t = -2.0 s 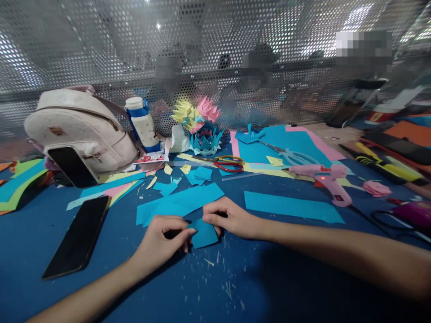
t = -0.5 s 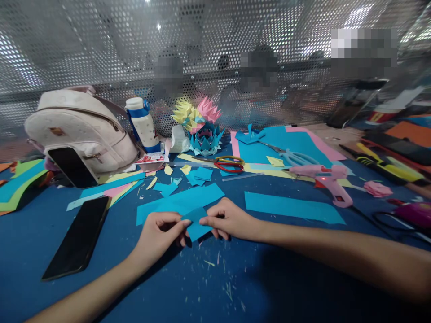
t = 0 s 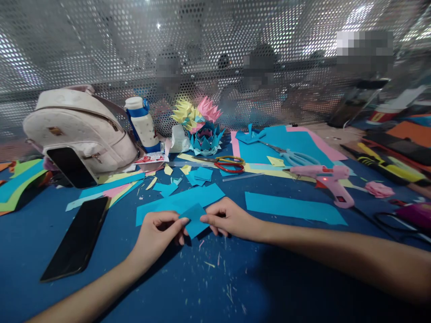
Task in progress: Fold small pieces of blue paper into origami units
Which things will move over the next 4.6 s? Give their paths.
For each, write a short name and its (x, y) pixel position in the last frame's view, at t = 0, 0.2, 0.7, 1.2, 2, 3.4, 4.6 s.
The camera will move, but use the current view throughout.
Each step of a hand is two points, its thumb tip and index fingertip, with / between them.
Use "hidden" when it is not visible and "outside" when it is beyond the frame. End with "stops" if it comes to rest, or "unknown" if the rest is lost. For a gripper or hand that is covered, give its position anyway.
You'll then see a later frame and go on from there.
small blue paper strip: (195, 221) (194, 220) (194, 220) (201, 233) (204, 232) (201, 234) (206, 238)
left hand: (190, 217)/(187, 239) (188, 216)/(186, 236) (189, 217)/(187, 238) (195, 226)/(190, 248) (204, 224)/(199, 206) (196, 220)/(195, 217) (198, 222)/(199, 224)
right hand: (198, 220)/(217, 234) (198, 222)/(215, 232) (200, 220)/(220, 237) (199, 218)/(216, 231) (204, 214)/(222, 228) (201, 226)/(201, 225) (202, 227)/(202, 230)

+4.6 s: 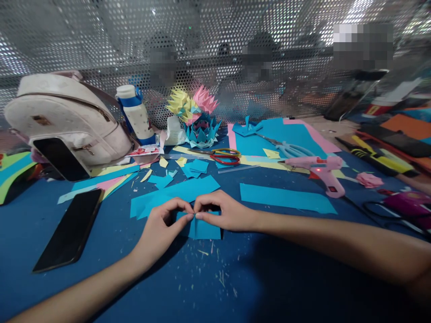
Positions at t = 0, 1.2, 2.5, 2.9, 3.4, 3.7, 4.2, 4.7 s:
small blue paper strip: (200, 227) (197, 224) (190, 205) (190, 207) (190, 204) (189, 205) (189, 202) (188, 219)
left hand: (192, 212)/(193, 214) (193, 213)/(186, 219) (192, 209)/(185, 210) (193, 208)/(181, 215) (189, 206)/(180, 223) (186, 205)/(168, 245) (182, 207)/(170, 240) (186, 212)/(172, 239)
right hand: (196, 216)/(197, 219) (195, 210)/(200, 213) (194, 205)/(200, 201) (195, 204)/(205, 202) (198, 197)/(201, 197) (199, 196)/(209, 203) (203, 190)/(206, 199) (196, 223)/(201, 211)

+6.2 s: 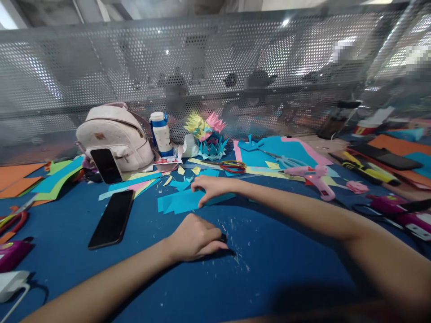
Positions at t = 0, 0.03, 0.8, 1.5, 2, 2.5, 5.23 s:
small blue paper strip: (194, 200) (194, 200) (206, 187) (217, 212) (212, 202) (216, 206) (211, 198)
left hand: (228, 248)/(214, 245) (228, 247)/(214, 245) (203, 195)/(201, 180) (206, 195)/(191, 173) (209, 200)/(212, 204) (213, 204)/(213, 195) (208, 200)/(207, 197)
right hand: (199, 206)/(195, 195) (199, 205)/(196, 195) (216, 196)/(213, 194) (226, 228)/(225, 224) (219, 202)/(225, 205) (218, 203)/(221, 201) (285, 203)/(281, 197)

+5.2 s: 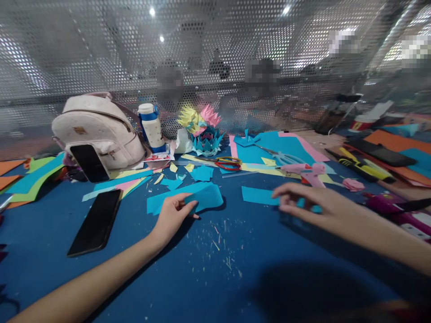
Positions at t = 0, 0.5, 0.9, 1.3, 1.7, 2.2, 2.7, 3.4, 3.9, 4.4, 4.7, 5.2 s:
small blue paper strip: (203, 198) (199, 193) (201, 193) (200, 192) (200, 191) (200, 192) (200, 193) (199, 192) stops
left hand: (199, 201)/(199, 197) (196, 195)/(197, 194) (197, 194)/(197, 197) (194, 192)/(197, 194) (192, 192)/(192, 199) (192, 192)/(183, 202) (192, 192)/(183, 203) (192, 192)/(183, 203) (191, 191)/(182, 202) (189, 190)/(177, 201) (190, 190)/(180, 201) (191, 189)/(180, 201)
right hand: (282, 205)/(277, 197) (203, 188)/(202, 185) (205, 191)/(208, 185) (206, 189)/(207, 184) (206, 192)/(206, 183) (205, 192)/(205, 185) (205, 193)/(205, 185) (205, 193)/(206, 184) (206, 189)/(206, 182) (207, 184)/(208, 181) stops

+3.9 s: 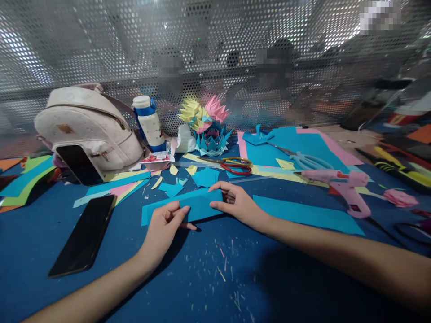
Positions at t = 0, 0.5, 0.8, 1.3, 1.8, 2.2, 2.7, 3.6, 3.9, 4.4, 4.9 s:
small blue paper strip: (201, 205) (200, 203) (200, 203) (200, 203) (200, 202) (200, 202) (200, 202) (202, 204) (203, 205) (199, 201) (195, 194)
left hand: (191, 206)/(180, 220) (189, 205)/(173, 218) (190, 204)/(177, 218) (190, 204)/(178, 218) (189, 204)/(179, 218) (190, 203)/(187, 218) (188, 203)/(180, 220) (190, 206)/(186, 221) (190, 206)/(185, 220) (186, 203)/(184, 217) (180, 195)/(186, 192)
right hand: (209, 204)/(209, 193) (210, 197)/(212, 191) (210, 198)/(212, 192) (210, 198)/(211, 192) (214, 192)/(213, 191) (213, 191)/(216, 190) (213, 193)/(217, 191) (214, 193)/(220, 197) (217, 188)/(223, 198) (213, 193)/(227, 207) (212, 199)/(223, 204)

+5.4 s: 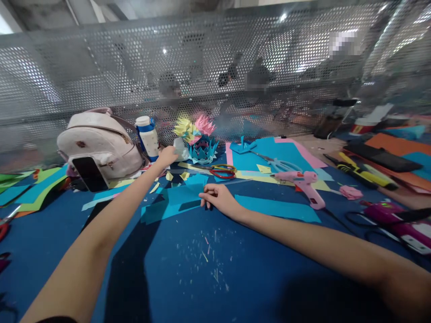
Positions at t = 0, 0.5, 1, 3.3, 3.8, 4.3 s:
small blue paper strip: (185, 196) (185, 211) stops
white tissue: (180, 148) (166, 125) (184, 168) hidden hidden (165, 248)
left hand: (181, 150)/(179, 146) (154, 115)/(156, 111) (173, 155)/(176, 154) unknown
right hand: (198, 194)/(207, 200) (199, 199)/(200, 202) (195, 183)/(194, 160) unknown

